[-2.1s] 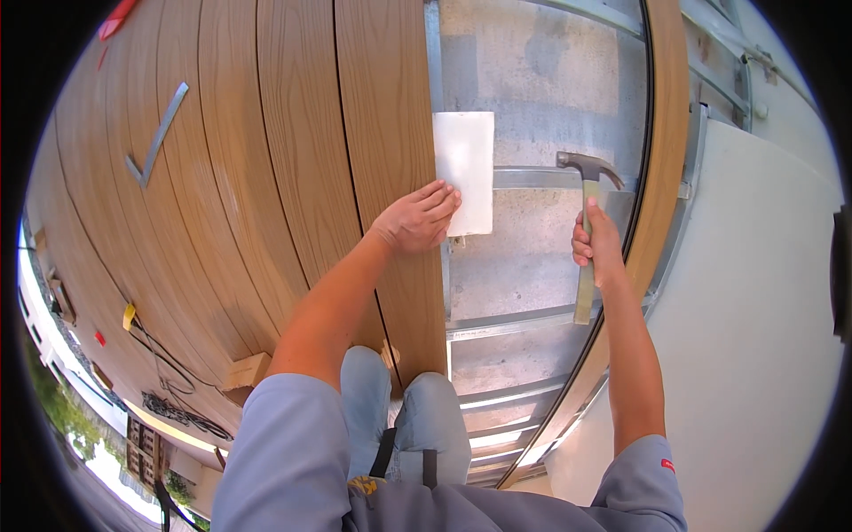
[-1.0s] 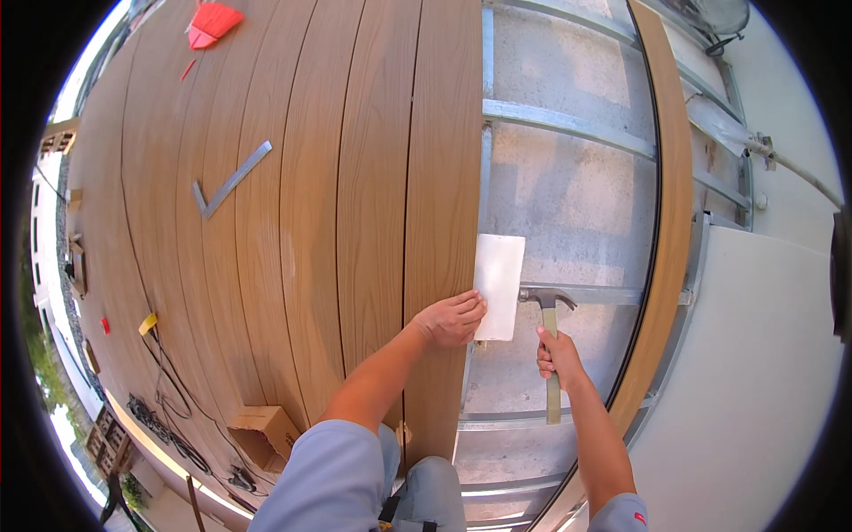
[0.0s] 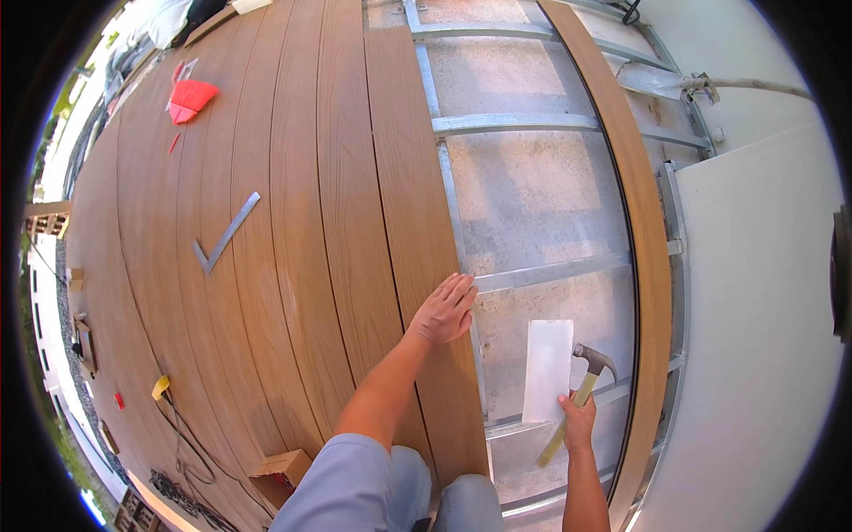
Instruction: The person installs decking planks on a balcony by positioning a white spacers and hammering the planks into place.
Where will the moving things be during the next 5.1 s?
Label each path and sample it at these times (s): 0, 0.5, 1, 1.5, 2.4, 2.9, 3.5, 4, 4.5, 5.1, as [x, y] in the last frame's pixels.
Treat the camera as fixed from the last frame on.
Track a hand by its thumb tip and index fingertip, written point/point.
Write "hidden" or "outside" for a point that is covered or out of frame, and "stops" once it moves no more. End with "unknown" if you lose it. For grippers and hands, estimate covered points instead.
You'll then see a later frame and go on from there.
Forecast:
white rectangular spacer block: [549, 370] outside [510, 516] outside [511, 505] stops
claw hammer with yellow-green handle: [578, 396] outside outside outside [532, 515] [557, 526] [609, 521] [582, 519] [537, 527] [545, 520]
left hand: [467, 309]/[473, 287] [453, 390]/[446, 362] [449, 378]/[453, 361] [466, 410]/[469, 391] [490, 521]/[503, 520] stops
right hand: [560, 399]/[567, 392] outside outside outside [522, 514]/[528, 506] [551, 522]/[552, 518] [599, 512]/[597, 512] [566, 514]/[567, 513] [554, 519]/[556, 517] [543, 525]/[544, 519]

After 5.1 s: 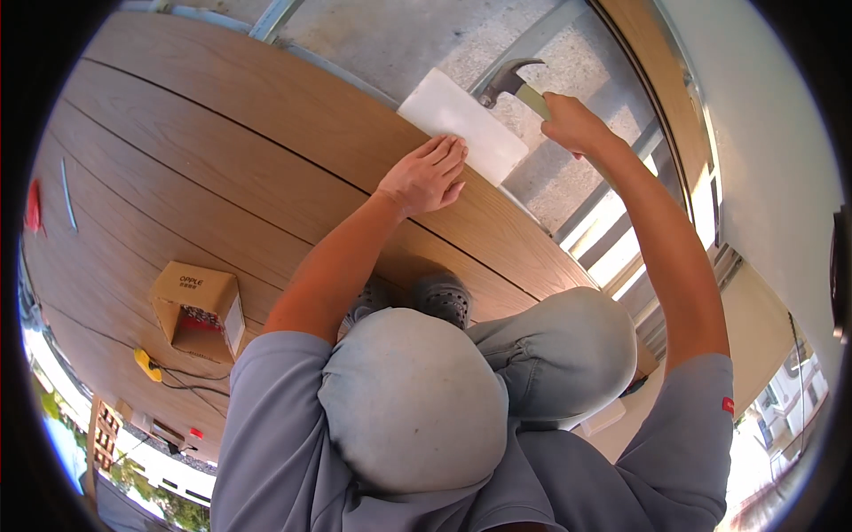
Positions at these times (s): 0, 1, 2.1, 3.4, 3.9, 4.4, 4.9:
white rectangular spacer block: [463, 126] [456, 114] [561, 226] [560, 231] [568, 236] [562, 229] [561, 217]
claw hammer with yellow-green handle: [552, 117] [608, 330] [626, 241] [624, 226] [637, 221] [628, 242] [574, 374]
left hand: [461, 182]/[469, 151] [432, 97]/[443, 71] [546, 215]/[548, 191] [534, 222]/[532, 204] [547, 229]/[544, 210] [544, 225]/[545, 209] [542, 211]/[544, 197]
right hand: [555, 126]/[552, 120] [603, 334]/[608, 331] [616, 242]/[622, 242] [631, 225]/[626, 216] [642, 223]/[638, 215] [631, 250]/[628, 244] [568, 375]/[570, 373]

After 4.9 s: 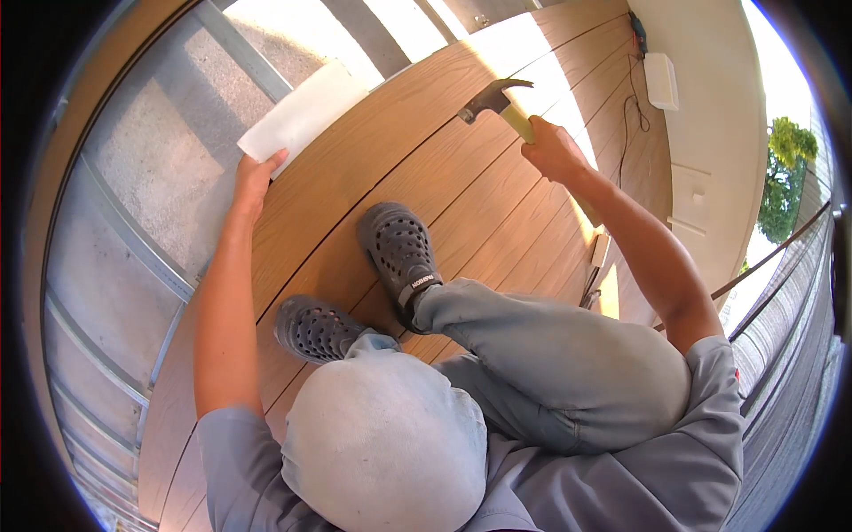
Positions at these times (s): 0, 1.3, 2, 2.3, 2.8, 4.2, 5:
white rectangular spacer block: [301, 117] [272, 122] [257, 121] [298, 83] [359, 55] [427, 41] [432, 37]
claw hammer with yellow-green handle: [532, 136] [518, 190] [539, 168] [539, 140] [557, 151] outside outside
left hand: [283, 151]/[276, 139] [253, 155]/[246, 146] [235, 154]/[228, 146] [283, 110]/[267, 99] [346, 69]/[333, 65] [427, 55]/[412, 45] [424, 56]/[408, 49]
right hand: [528, 146]/[529, 139] [520, 199]/[523, 190] [532, 171]/[538, 168] [533, 142]/[537, 145] [547, 147]/[551, 153] outside outside

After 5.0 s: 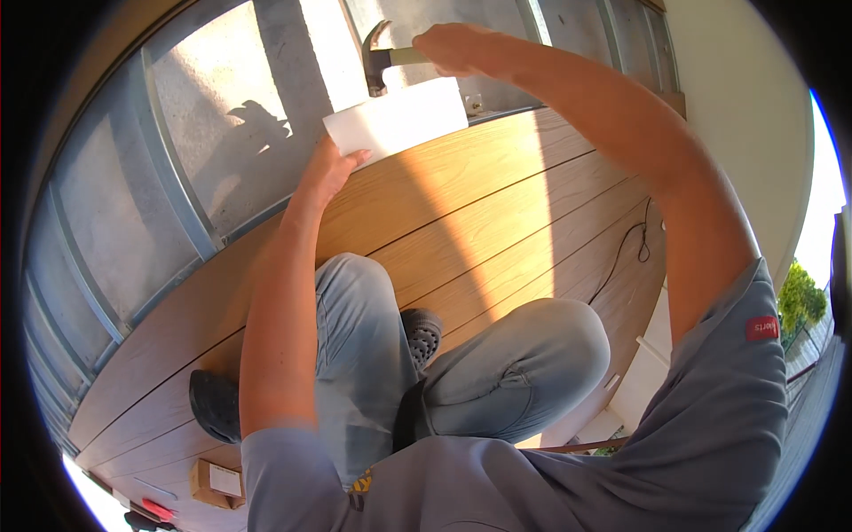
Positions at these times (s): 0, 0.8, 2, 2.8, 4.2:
white rectangular spacer block: [397, 120] [391, 119] [387, 124] [208, 224] [227, 211]
claw hammer with yellow-green handle: [426, 56] [578, 225] [571, 228] [497, 215] [78, 162]
left hand: [373, 148]/[364, 130] [343, 153]/[337, 134] [334, 159]/[326, 132] [187, 243]/[176, 223] [217, 241]/[197, 225]
right hand: [445, 56]/[437, 55] [499, 213]/[513, 219] [490, 227]/[505, 224] [513, 190]/[531, 193] [175, 65]/[180, 59]

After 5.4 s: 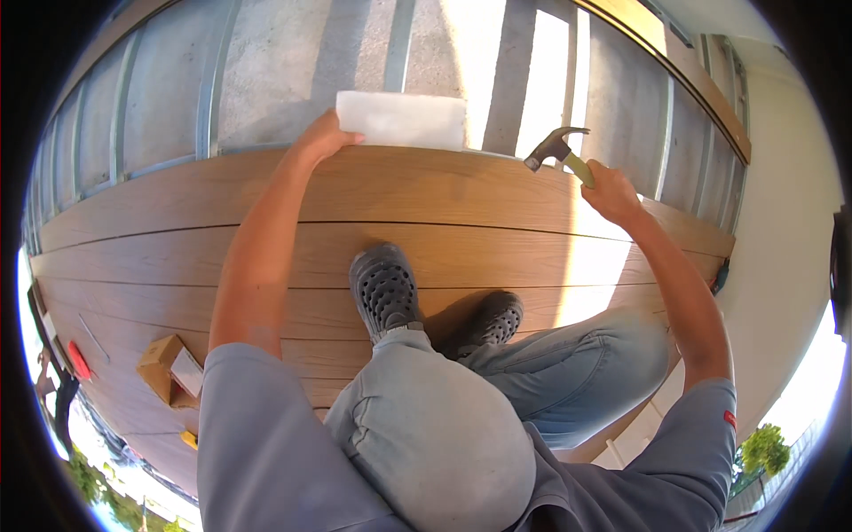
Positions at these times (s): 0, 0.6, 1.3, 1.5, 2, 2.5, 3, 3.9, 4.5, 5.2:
white rectangular spacer block: [401, 120] [283, 134] [294, 209] stops
claw hammer with yellow-green handle: [583, 173] [575, 319] [632, 321] [632, 321] [632, 321] hidden hidden hidden [603, 364] [646, 295]
left hand: [352, 138]/[345, 120] [245, 174]/[248, 162] [388, 188]/[388, 156] [438, 216]/[451, 182] [434, 234]/[448, 204] [413, 214]/[404, 193] [345, 373]/[337, 369] [337, 320]/[322, 316] [319, 280]/[306, 285] [346, 307]/[334, 317]
right hand: [581, 181]/[584, 173] [545, 325]/[544, 330] [582, 243]/[596, 240] [583, 205]/[605, 199] [589, 225]/[608, 213] [587, 207]/[603, 195] [583, 190]/[597, 177] [574, 211]/[580, 198] [597, 343]/[603, 343] [638, 293]/[642, 292]

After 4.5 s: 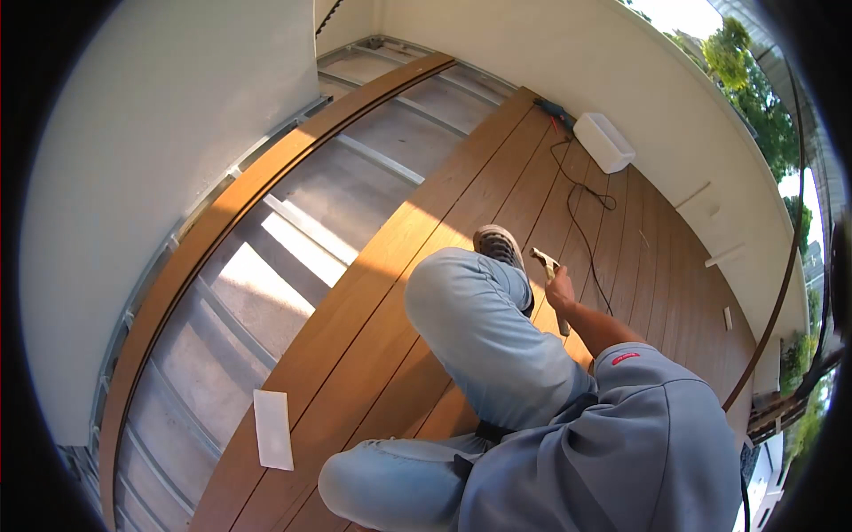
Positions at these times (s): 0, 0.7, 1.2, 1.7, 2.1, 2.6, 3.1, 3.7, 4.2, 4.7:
claw hammer with yellow-green handle: [554, 286] [524, 214] [516, 190] hidden hidden hidden hidden hidden hidden hidden
black extension cord: outside outside outside outside outside outside outside outside outside [622, 508]
left hand: [344, 471]/[343, 482] [343, 463]/[348, 476] [385, 438]/[395, 451] [551, 458]/[554, 462] [617, 409]/[627, 412] [600, 394]/[603, 389] [592, 363]/[593, 359] [586, 407]/[601, 408] [566, 421]/[572, 426] [571, 330]/[568, 335]
right hand: [542, 283]/[548, 275] [525, 221]/[528, 215] [481, 200]/[477, 192] [470, 212]/[464, 204] [420, 240]/[411, 234] [333, 267]/[327, 268] [301, 297]/[297, 301] [335, 276]/[330, 278] [345, 275]/[341, 276] [360, 308]/[359, 310]

